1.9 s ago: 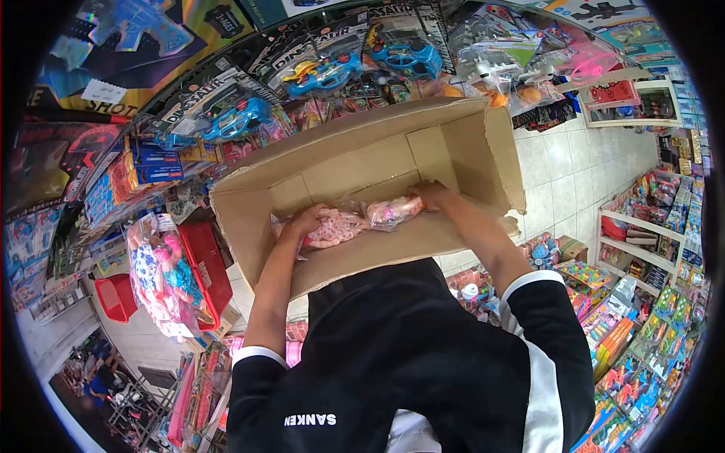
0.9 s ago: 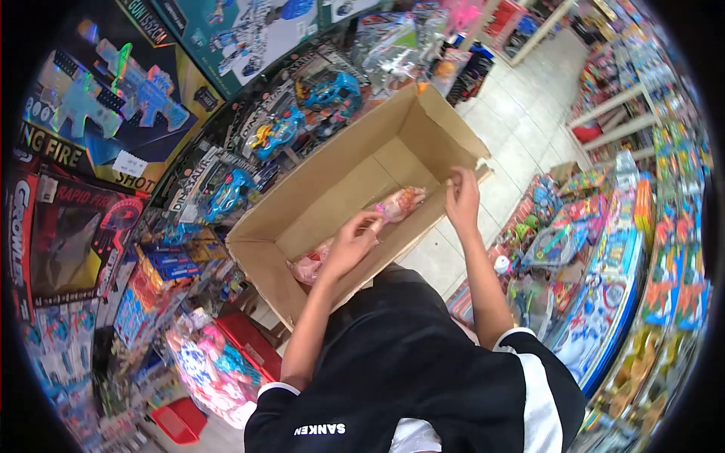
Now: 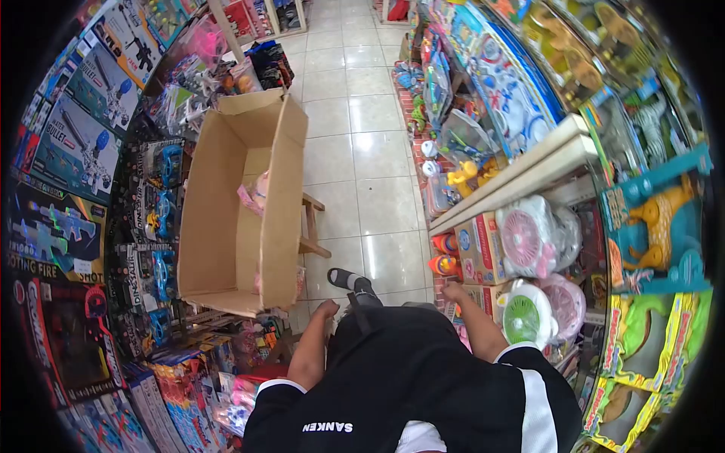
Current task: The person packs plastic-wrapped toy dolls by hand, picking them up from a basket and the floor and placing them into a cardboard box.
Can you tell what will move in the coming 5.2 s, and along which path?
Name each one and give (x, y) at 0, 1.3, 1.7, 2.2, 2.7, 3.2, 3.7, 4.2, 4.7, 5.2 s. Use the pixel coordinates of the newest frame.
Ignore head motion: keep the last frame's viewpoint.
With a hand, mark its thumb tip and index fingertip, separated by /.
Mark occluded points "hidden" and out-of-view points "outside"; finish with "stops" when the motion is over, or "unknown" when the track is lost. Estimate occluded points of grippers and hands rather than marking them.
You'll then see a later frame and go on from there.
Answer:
bagged doll in red-orange floral dress: (288, 445) (288, 445) (288, 445) (288, 445) (283, 449) outside outside outside (345, 447) (364, 421)
bagged doll in blue-and-white floral dress: (251, 423) (251, 423) (251, 423) (251, 423) (251, 423) (251, 423) (248, 426) outside (434, 424) (460, 380)
left hand: (339, 304)/(333, 310) (350, 430)/(353, 430) (322, 444)/(323, 441) outside outside outside outside outside outside (347, 439)/(341, 424)
right hand: (440, 288)/(443, 288) (421, 397)/(422, 397) (410, 398)/(413, 398) (333, 443)/(331, 441) outside outside (268, 448)/(249, 444) outside (452, 443)/(451, 431) (478, 399)/(478, 386)

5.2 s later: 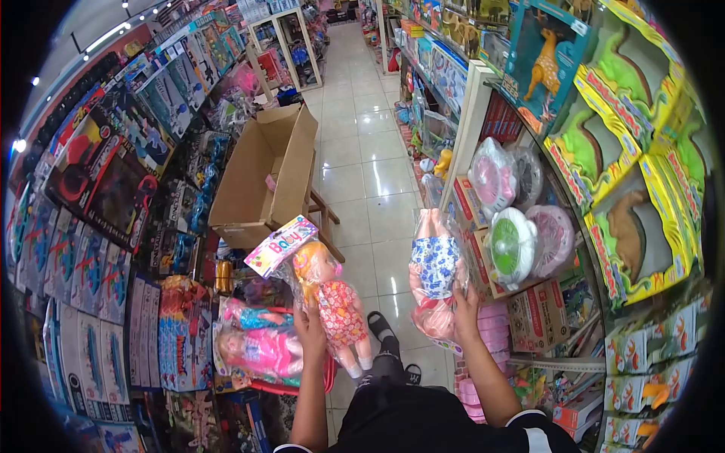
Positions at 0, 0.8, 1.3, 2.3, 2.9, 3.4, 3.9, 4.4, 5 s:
bagged doll in red-orange floral dress: (336, 308) (296, 204) (279, 171) (252, 187) (264, 209) (267, 217) (259, 206) stops
bagged doll in blue-and-white floral dress: (435, 268) (382, 162) (341, 127) (275, 134) (280, 193) (280, 212) (277, 206) stops
left hand: (311, 302)/(309, 291) (272, 194)/(270, 193) (259, 158)/(258, 160) (246, 174)/(245, 176) (258, 209)/(257, 203) (269, 232)/(258, 213) (248, 177)/(247, 176) (343, 225)/(342, 225) (358, 335)/(360, 341)
right hand: (457, 284)/(456, 274) (395, 163)/(396, 162) (352, 121)/(352, 124) (277, 132)/(285, 134) (275, 195)/(289, 193) (277, 220)/(286, 222) (264, 160)/(266, 160) (389, 222)/(393, 227) (449, 267)/(450, 272)

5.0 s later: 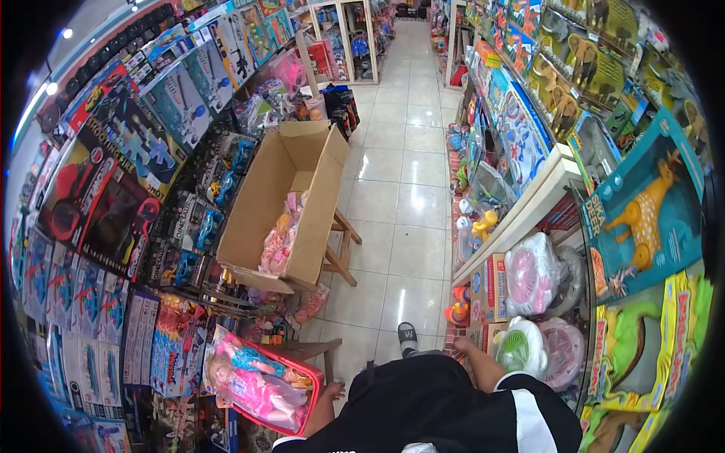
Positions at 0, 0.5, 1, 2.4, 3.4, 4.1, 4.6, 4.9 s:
bagged doll in bright pink dress: (256, 391) (256, 391) (256, 391) (256, 391) (233, 382) (228, 398) (230, 397) (240, 393)
bagged doll in shiny turquoise dress: (252, 360) (252, 360) (252, 360) (252, 360) (252, 360) (252, 360) (249, 366) (280, 387)
left hand: (344, 383)/(345, 387) (353, 401)/(353, 404) (334, 429)/(334, 428) (223, 407)/(225, 403) (214, 409)/(212, 398) (205, 405)/(203, 389) (206, 403)/(205, 389) (212, 400)/(211, 386)
right hand: (453, 346)/(452, 348) (437, 391)/(440, 392) (426, 444)/(427, 443) (334, 429)/(337, 426) (240, 423)/(239, 415) (242, 409)/(243, 400) (256, 385)/(259, 374) (277, 408)/(287, 396)

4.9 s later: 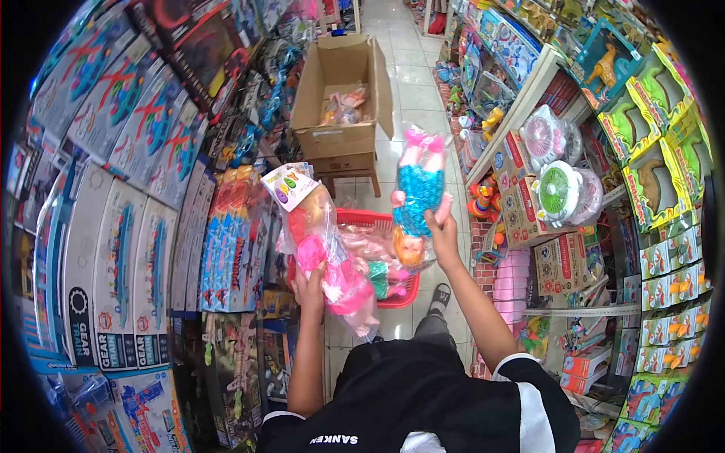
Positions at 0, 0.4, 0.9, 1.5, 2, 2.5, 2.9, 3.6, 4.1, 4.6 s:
bagged doll in bright pink dress: (335, 267) (416, 233) (451, 205) (425, 137) (405, 105) (368, 68) (330, 65) (327, 88) (353, 97) (355, 96)
bagged doll in shiny turquoise dress: (419, 195) (509, 191) (534, 179) (502, 119) (467, 92) (422, 50) (368, 22) (359, 69) (362, 71) (365, 74)
left hand: (319, 265)/(310, 253) (413, 220)/(403, 212) (452, 194)/(444, 187) (420, 121)/(412, 118) (398, 88)/(390, 86) (358, 49)/(351, 51) (323, 46)/(319, 48) (323, 71)/(317, 73) (347, 79)/(340, 84) (352, 83)/(346, 82)
right hand: (426, 213)/(426, 205) (518, 204)/(512, 201) (540, 192)/(534, 189) (506, 129)/(504, 129) (472, 100)/(472, 103) (429, 59)/(426, 62) (375, 31)/(370, 35) (363, 82)/(370, 84) (363, 84)/(371, 90) (361, 93)/(373, 94)

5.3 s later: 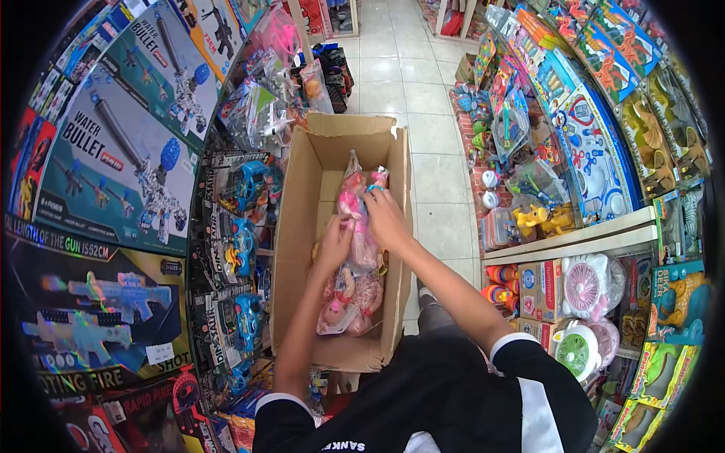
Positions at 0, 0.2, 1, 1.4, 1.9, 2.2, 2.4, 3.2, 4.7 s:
bagged doll in shiny green dress: (370, 452) (370, 452) (370, 452) (370, 452) (370, 452) (370, 452) (370, 452) (370, 452) outside
left hand: (352, 226)/(349, 217) (387, 269)/(387, 256) (421, 374)/(415, 377) (433, 379)/(429, 379) (448, 410)/(442, 409) (435, 428)/(432, 429) (423, 440)/(422, 438) outside outside
right hand: (375, 212)/(370, 197) (420, 246)/(421, 232) (505, 342)/(505, 341) (509, 356)/(509, 351) (502, 382)/(501, 380) (501, 410)/(500, 408) (501, 412)/(500, 411) (498, 416)/(496, 414) outside

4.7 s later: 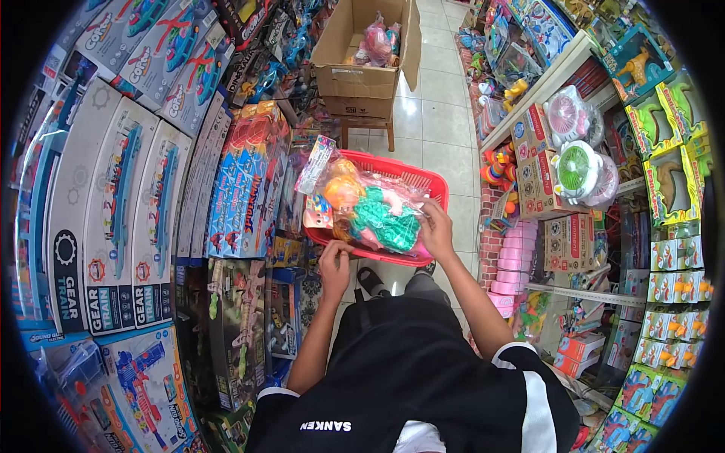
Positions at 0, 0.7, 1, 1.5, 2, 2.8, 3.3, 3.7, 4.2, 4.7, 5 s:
bagged doll in shiny green dress: (383, 220) (345, 248) (355, 243) (424, 205) (484, 188) (460, 102) (437, 66) (414, 26) (351, 24) (351, 30) (355, 41)
bagged doll in pale pink dress with white shoes: (391, 195) (376, 192) (380, 191) (475, 169) (538, 178) (515, 102) (480, 65) (454, 25) (413, 7) (378, 17) (380, 32)
left hand: (348, 252)/(350, 246) (326, 242)/(320, 234) (335, 234)/(331, 230) (422, 193)/(410, 184) (488, 169)/(479, 165) (462, 82)/(454, 82) (435, 46)/(428, 47) (410, 3)/(402, 4) (349, 3)/(341, 3) (350, 20)/(346, 19) (352, 39)/(352, 34)
right hand: (418, 216)/(421, 212) (382, 211)/(391, 183) (398, 193)/(393, 179) (508, 172)/(497, 170) (556, 185)/(548, 181) (531, 102)/(526, 98) (492, 58)/(489, 58) (465, 18)/(463, 19) outside (378, 5)/(384, 10) (381, 19)/(388, 23)

